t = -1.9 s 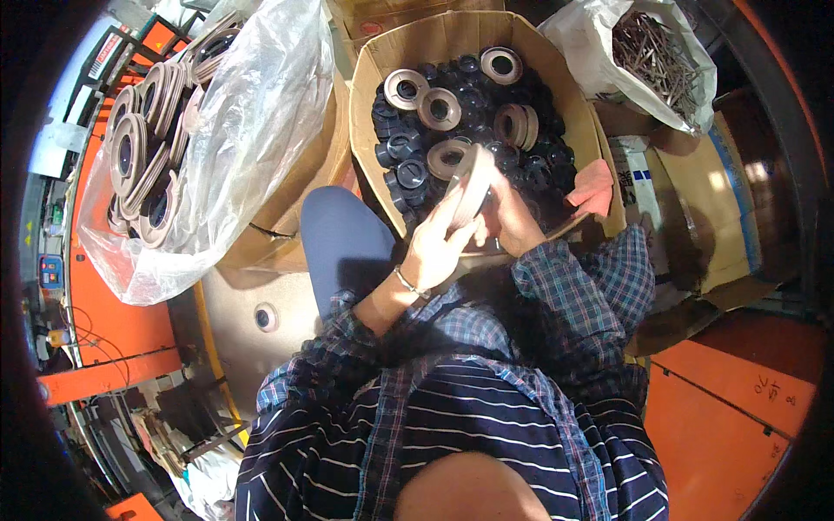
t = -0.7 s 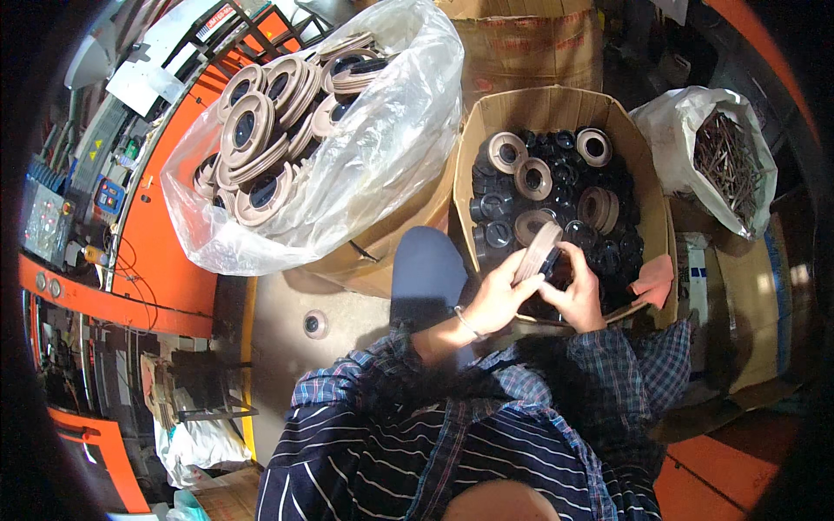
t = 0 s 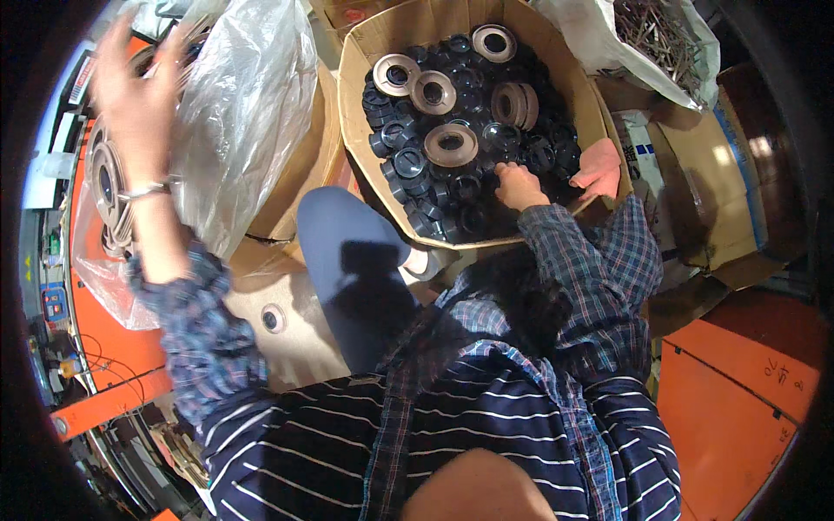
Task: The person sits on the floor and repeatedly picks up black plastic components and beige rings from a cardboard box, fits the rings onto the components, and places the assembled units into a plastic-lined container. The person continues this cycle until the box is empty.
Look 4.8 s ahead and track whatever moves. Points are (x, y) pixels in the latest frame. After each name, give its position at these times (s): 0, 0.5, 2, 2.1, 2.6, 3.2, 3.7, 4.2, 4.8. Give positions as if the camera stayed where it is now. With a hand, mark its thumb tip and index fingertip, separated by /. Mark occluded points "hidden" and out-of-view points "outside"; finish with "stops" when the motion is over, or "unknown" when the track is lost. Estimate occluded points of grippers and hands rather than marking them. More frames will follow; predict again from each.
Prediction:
stack of beige rings: (451, 145) (448, 153) (430, 162) (438, 151) (446, 149) (449, 155) (450, 153) (450, 156) (442, 172)
black plastic cap: hidden hidden (454, 162) (456, 150) (466, 153) (469, 158) (473, 160) (470, 160) (464, 170)
left hand: (182, 18)/(141, 2) (446, 175)/(453, 154) (435, 172)/(433, 149) (445, 180)/(433, 154) (450, 183)/(443, 158) (450, 173)/(450, 158) (449, 179)/(446, 158) (453, 183)/(445, 155) (443, 175)/(442, 170)
right hand: (498, 189)/(500, 173) (505, 197)/(506, 191) (448, 186)/(456, 137) (451, 172)/(461, 140) (456, 172)/(470, 146) (455, 168)/(476, 158) (454, 177)/(474, 143) (463, 151)/(473, 152) (452, 172)/(465, 160)

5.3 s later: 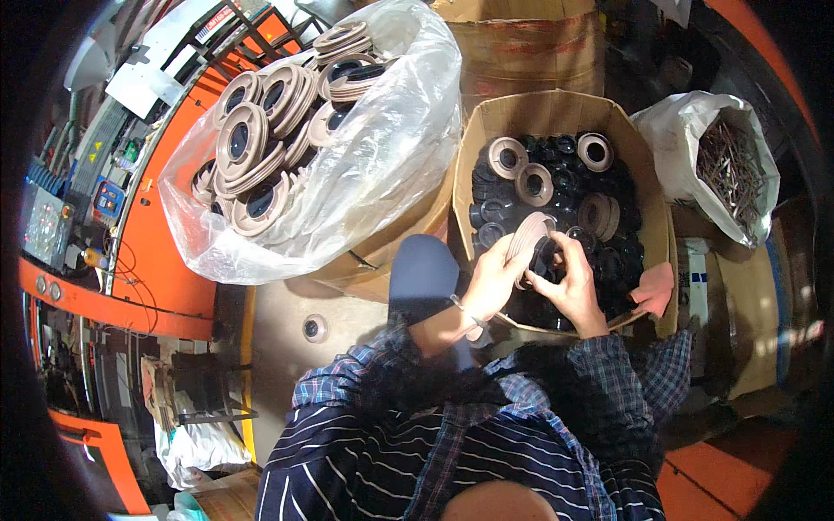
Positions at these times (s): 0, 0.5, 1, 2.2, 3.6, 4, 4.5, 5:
stack of beige rings: (526, 245) (349, 61) hidden hidden hidden hidden hidden hidden
stack of beige rings: (534, 184) (534, 184) (537, 181) (517, 228) (538, 250) (536, 256) (554, 259) (550, 261)
left hand: (531, 250)/(531, 233) (357, 92)/(334, 57) (536, 218)/(547, 203) (524, 236)/(529, 218) (545, 277)/(535, 249) (541, 278)/(536, 255) (559, 291)/(558, 265) (549, 290)/(545, 257)
right hand: (537, 262)/(555, 232) (613, 227)/(601, 239) (516, 301)/(524, 278) (521, 280)/(530, 268) (554, 257)/(555, 241) (544, 273)/(559, 246) (574, 247)/(556, 275) (560, 254)/(555, 266)

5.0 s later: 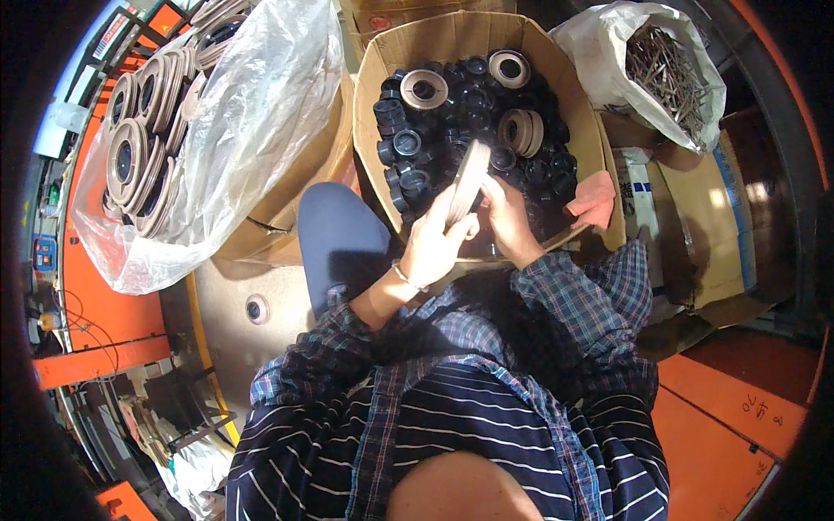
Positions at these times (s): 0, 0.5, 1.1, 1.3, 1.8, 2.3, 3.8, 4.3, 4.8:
stack of beige rings: (468, 184) (455, 182) (453, 205) (451, 217) (447, 206) (457, 177) hidden hidden hidden
stack of beige rings: (529, 133) (529, 133) (529, 133) (529, 133) (529, 133) (529, 133) (530, 131) (473, 182) (449, 188)
stack of beige rings: (515, 130) (515, 130) (515, 130) (515, 130) (515, 130) (515, 130) (515, 125) (500, 158) (467, 228)
black plastic cap: (482, 193) (477, 186) (471, 200) (465, 209) (466, 200) (472, 187) hidden hidden hidden
black plastic cap: hidden hidden hidden hidden hidden hidden hidden (517, 140) (470, 185)
left hand: (471, 215)/(460, 180) (456, 198)/(452, 174) (442, 190)/(453, 182) (441, 197)/(454, 192) (440, 188)/(447, 191) (455, 205)/(445, 192) (543, 152)/(512, 117) (461, 201)/(484, 184) (443, 166)/(453, 155)
right hand: (477, 174)/(475, 188) (469, 183)/(484, 166) (454, 215)/(473, 180) (451, 229)/(465, 189) (452, 209)/(470, 188) (495, 168)/(478, 211) (483, 171)/(494, 165) (516, 141)/(515, 142) (462, 212)/(469, 203)

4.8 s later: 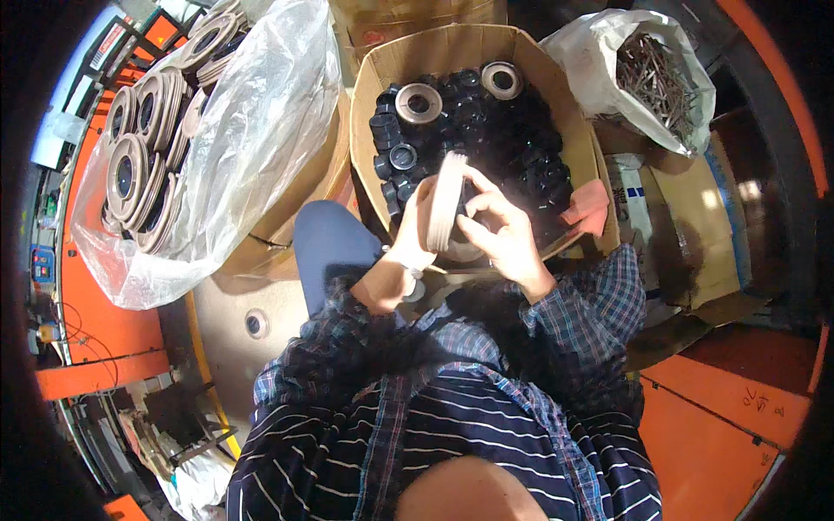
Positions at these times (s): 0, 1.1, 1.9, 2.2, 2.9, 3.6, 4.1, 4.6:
stack of beige rings: (446, 202) (464, 195) (488, 195) (469, 190) (459, 189) (199, 67) hidden hidden
stack of beige rings: (463, 242) (463, 242) (463, 242) (463, 242) (463, 242) (463, 242) (464, 229) (469, 201)
black plastic cap: (467, 199) (484, 197) (485, 199) (485, 200) (471, 195) hidden hidden hidden
left hand: (440, 180)/(449, 169) (463, 206)/(461, 187) (488, 225)/(480, 196) (461, 206)/(459, 185) (452, 205)/(448, 180) (215, 55)/(196, 20) (458, 238)/(460, 223) (473, 213)/(476, 202)
right hand: (460, 226)/(466, 217) (470, 212)/(490, 177) (505, 176)/(482, 197) (469, 221)/(491, 177) (478, 212)/(501, 174) (502, 181)/(507, 193) (491, 207)/(482, 188) (482, 190)/(500, 192)

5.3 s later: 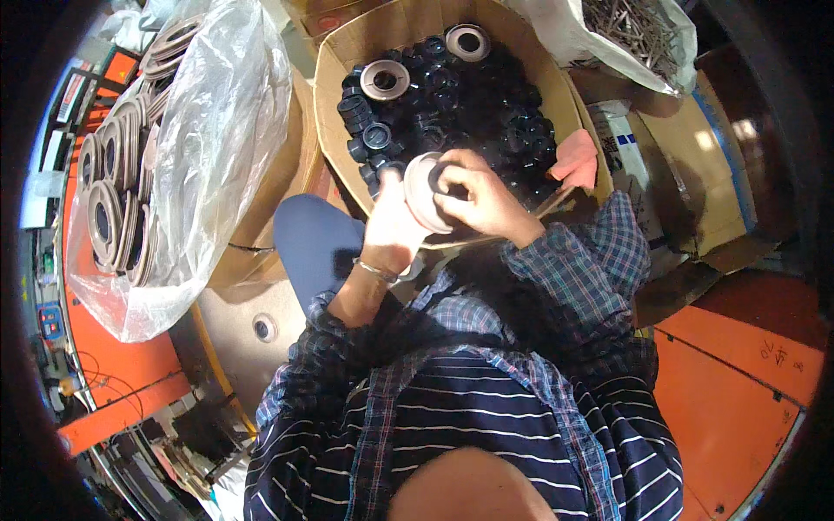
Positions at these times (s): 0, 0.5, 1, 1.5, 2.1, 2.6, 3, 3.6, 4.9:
stack of beige rings: (429, 193) (424, 186) (435, 176) (422, 173) (418, 195) (427, 213) (434, 179) (433, 175) hidden
black plastic cap: (446, 181) (444, 178) (451, 185) (446, 171) (438, 189) (435, 202) hidden hidden hidden
left hand: (409, 180)/(434, 168) (419, 186)/(424, 165) (444, 208)/(433, 172) (429, 201)/(416, 167) (411, 183)/(423, 165) (417, 201)/(428, 185) (451, 208)/(438, 177) (457, 221)/(450, 183) (398, 106)/(398, 91)
right hand: (439, 200)/(451, 190) (447, 203)/(443, 153) (451, 166)/(447, 167) (433, 193)/(453, 161) (429, 209)/(440, 163) (423, 223)/(436, 183) (461, 157)/(442, 181) (455, 172)/(441, 151) (454, 148)/(464, 150)

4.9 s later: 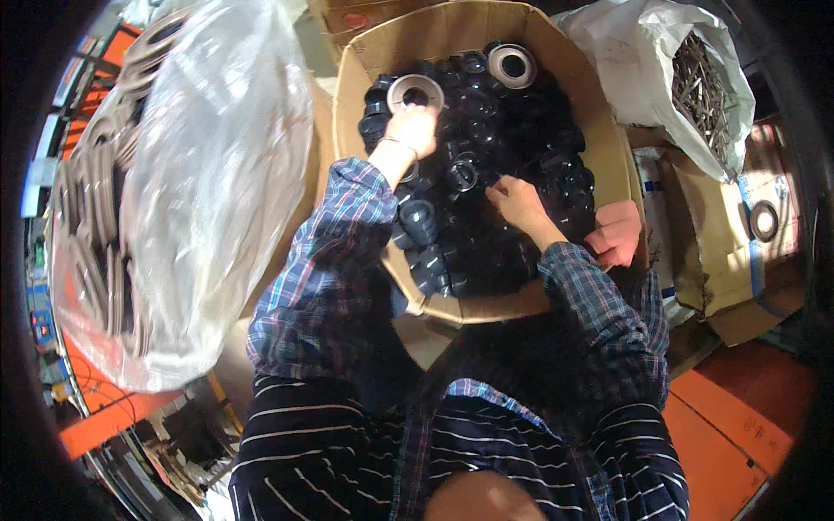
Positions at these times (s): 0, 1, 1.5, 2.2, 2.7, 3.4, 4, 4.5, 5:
stack of beige rings: (414, 98) (472, 242) (481, 265) (495, 244) (497, 242) (502, 244) (498, 252) (502, 242) (500, 242)
black plastic cap: hidden (543, 136) (501, 249) (508, 226) (515, 228) (519, 229) (514, 239) (519, 229) (517, 232)
left hand: (429, 134)/(431, 114) (487, 248)/(478, 228) (471, 254)/(476, 220) (494, 266)/(479, 227) (493, 256)/(476, 216) (510, 259)/(486, 213) (493, 263)/(471, 224) (495, 259)/(480, 223) (492, 259)/(475, 217)
right hand: (487, 192)/(496, 192) (535, 152)/(540, 146) (492, 274)/(502, 223) (499, 240)/(512, 212) (497, 248)/(518, 207) (507, 229)/(522, 208) (490, 259)/(516, 220) (497, 245)/(524, 209) (501, 246)/(519, 211)

